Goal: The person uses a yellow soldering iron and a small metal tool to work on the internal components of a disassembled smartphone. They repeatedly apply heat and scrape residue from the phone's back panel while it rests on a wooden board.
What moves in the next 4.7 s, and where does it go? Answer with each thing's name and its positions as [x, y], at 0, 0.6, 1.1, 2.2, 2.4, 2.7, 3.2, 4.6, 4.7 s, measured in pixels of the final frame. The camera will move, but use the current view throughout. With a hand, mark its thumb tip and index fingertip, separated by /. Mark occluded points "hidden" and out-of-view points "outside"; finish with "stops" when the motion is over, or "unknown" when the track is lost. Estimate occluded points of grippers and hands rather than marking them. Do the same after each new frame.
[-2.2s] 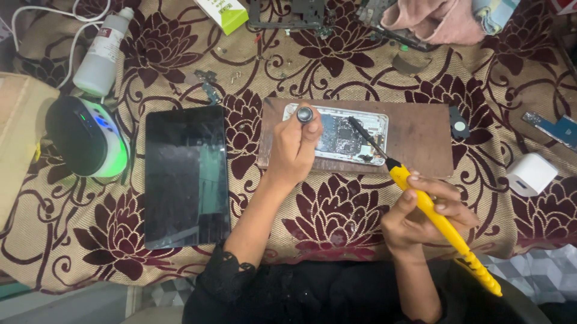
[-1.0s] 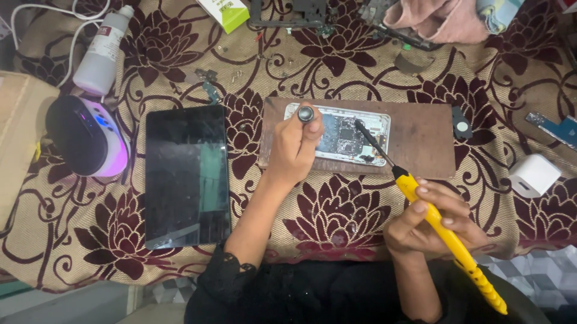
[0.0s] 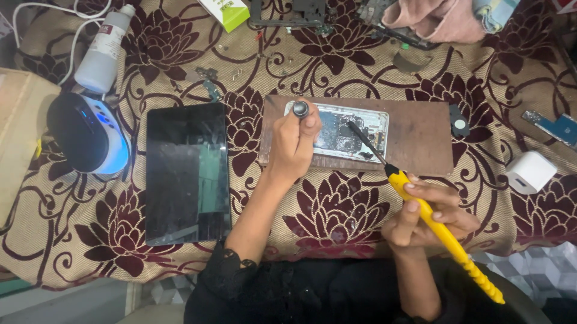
yellow soldering iron: [424, 208] [429, 208] [435, 203] [427, 200] [431, 201] [432, 202] [430, 202] stops
right hand: [417, 198]/[441, 208] [423, 197]/[443, 205] [431, 194]/[453, 207] [419, 187]/[440, 200] [421, 190]/[444, 203] [425, 192]/[448, 205] [423, 191]/[446, 204] [419, 192]/[441, 206] [419, 192]/[441, 206]

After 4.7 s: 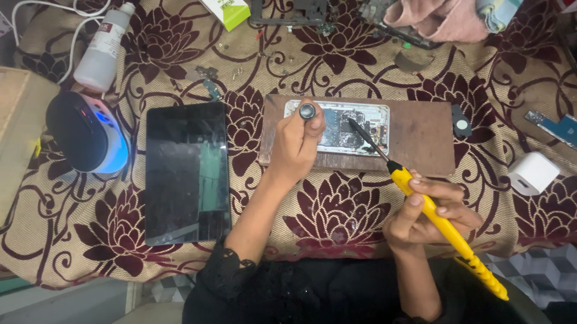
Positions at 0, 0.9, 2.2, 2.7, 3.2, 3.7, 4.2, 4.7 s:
yellow soldering iron: [427, 205] [431, 204] [440, 199] [445, 194] [446, 187] [445, 188] [432, 196] [432, 195]
right hand: [420, 192]/[442, 207] [424, 193]/[447, 207] [434, 182]/[459, 195] [443, 176]/[464, 189] [441, 174]/[465, 184] [438, 172]/[461, 184] [423, 181]/[446, 193] [423, 179]/[445, 191]

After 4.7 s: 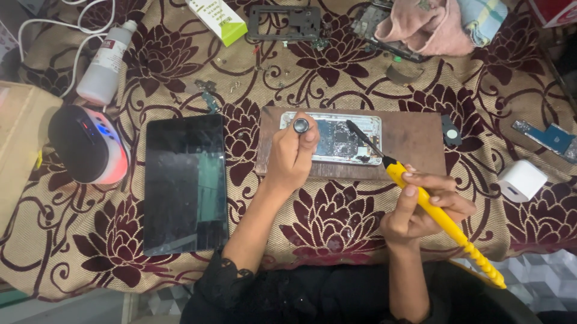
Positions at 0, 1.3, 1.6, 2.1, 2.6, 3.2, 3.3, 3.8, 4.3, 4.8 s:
yellow soldering iron: [424, 200] [423, 203] [423, 204] [424, 204] [437, 206] [432, 205] stops
right hand: [415, 185]/[436, 196] [415, 188]/[439, 200] [413, 190]/[438, 202] [415, 190]/[439, 199] [432, 195]/[454, 206] [428, 191]/[450, 203] [426, 190]/[446, 206] [426, 195]/[445, 208] [429, 194]/[451, 205] [424, 195]/[444, 206]

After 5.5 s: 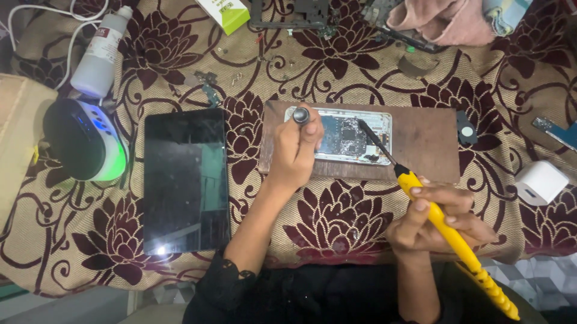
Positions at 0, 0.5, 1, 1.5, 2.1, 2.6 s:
yellow soldering iron: [435, 214] [424, 220] [454, 209] [452, 212] stops
small metal screwdriver tool: [300, 116] [299, 115] [308, 119] stops
right hand: [429, 195]/[454, 212] [411, 200]/[438, 218] [456, 198]/[476, 211] [455, 201]/[477, 214] [449, 199]/[465, 215] [447, 198]/[464, 212]

